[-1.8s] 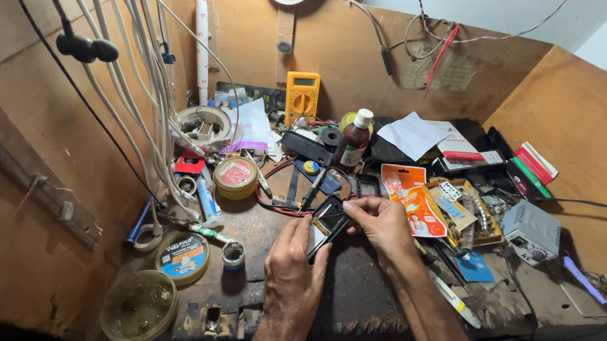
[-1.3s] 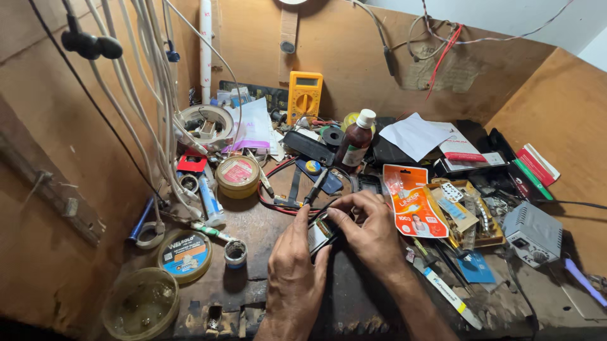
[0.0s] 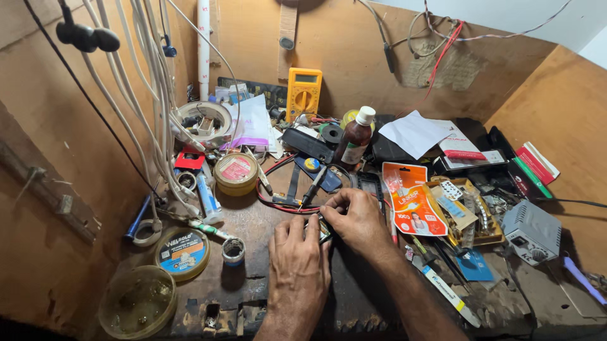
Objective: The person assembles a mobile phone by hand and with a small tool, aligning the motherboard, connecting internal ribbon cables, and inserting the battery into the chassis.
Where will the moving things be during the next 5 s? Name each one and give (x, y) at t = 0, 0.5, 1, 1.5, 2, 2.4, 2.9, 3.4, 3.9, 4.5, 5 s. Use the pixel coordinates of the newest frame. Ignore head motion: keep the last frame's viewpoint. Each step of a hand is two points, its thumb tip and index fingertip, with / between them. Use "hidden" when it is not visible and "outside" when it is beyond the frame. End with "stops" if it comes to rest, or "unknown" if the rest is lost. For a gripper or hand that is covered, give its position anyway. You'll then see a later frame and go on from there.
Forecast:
black opened mobile phone: (323, 230) (328, 224) (327, 227) (329, 227) (329, 227) (328, 228) (328, 228) (329, 226) (329, 226) (316, 196) (323, 199)
left hand: (327, 244)/(312, 213) (328, 242)/(311, 213) (330, 242)/(314, 214) (328, 243)/(313, 212) (330, 243)/(314, 213) (329, 242)/(313, 215) (330, 244)/(314, 214) (328, 242)/(314, 212) (321, 246)/(315, 207) (325, 202)/(303, 180) (325, 205)/(320, 175)
right hand: (325, 208)/(331, 208) (341, 212)/(337, 205) (342, 230)/(325, 210) (350, 223)/(327, 208) (349, 234)/(327, 210) (346, 234)/(325, 210) (344, 231)/(326, 211) (345, 220)/(325, 207) (345, 199)/(338, 190) (344, 202)/(341, 199) (339, 195)/(337, 199)

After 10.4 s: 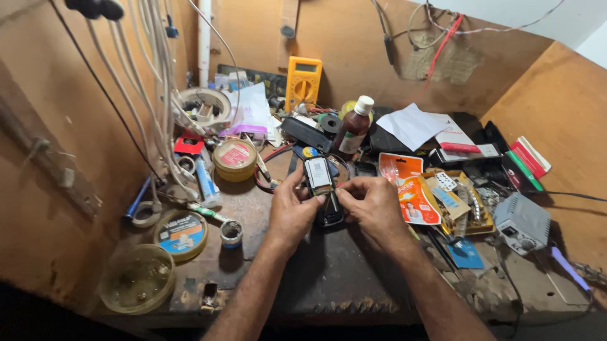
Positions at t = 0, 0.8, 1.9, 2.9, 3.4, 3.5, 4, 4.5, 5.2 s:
black tweezers: (444, 255) (444, 255) (444, 255) (452, 249) (465, 242) (471, 242) (400, 201) (386, 198) (382, 205)
left hand: (324, 198)/(316, 165) (324, 198)/(316, 165) (325, 195)/(312, 176) (325, 197)/(315, 177) (325, 197)/(307, 180) (325, 197)/(307, 178) (324, 197)/(316, 184) stops
right hand: (338, 190)/(336, 193) (345, 190)/(342, 194) (436, 213)/(437, 217) (455, 247)/(463, 242) (489, 255)/(489, 242) (493, 247)/(488, 236) (389, 202)/(387, 193) (375, 198)/(373, 189) (363, 202)/(362, 195)

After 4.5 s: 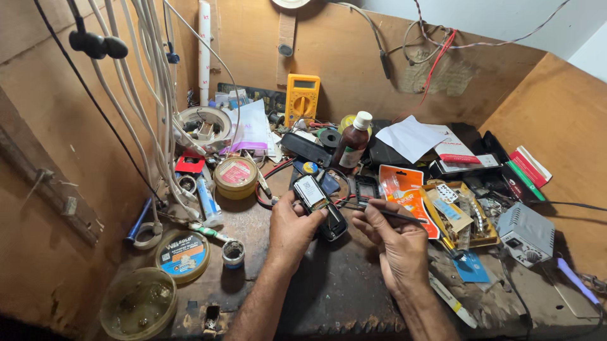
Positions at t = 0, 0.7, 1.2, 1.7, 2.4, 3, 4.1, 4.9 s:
black tweezers: (384, 212) (380, 220) (378, 221) stops
right hand: (373, 212)/(371, 202) (362, 216)/(361, 209) stops

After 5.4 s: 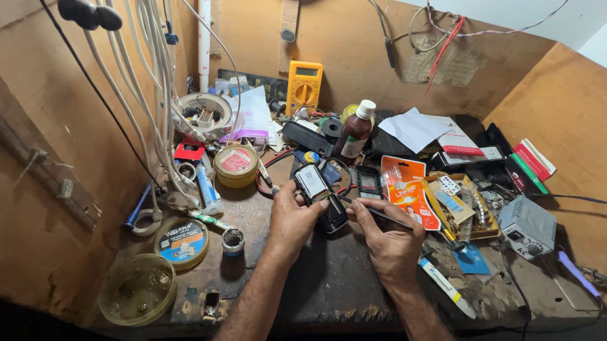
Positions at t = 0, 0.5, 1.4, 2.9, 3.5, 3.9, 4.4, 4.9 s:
black tweezers: (377, 213) (377, 211) (379, 213) (379, 214) (422, 187) (412, 206) (417, 217) (417, 217)
right hand: (358, 207)/(357, 198) (359, 207)/(359, 199) (362, 209)/(362, 204) (363, 210)/(362, 204) (412, 191)/(419, 191) (409, 210)/(428, 203) (337, 191)/(339, 194) (340, 196)/(339, 195)

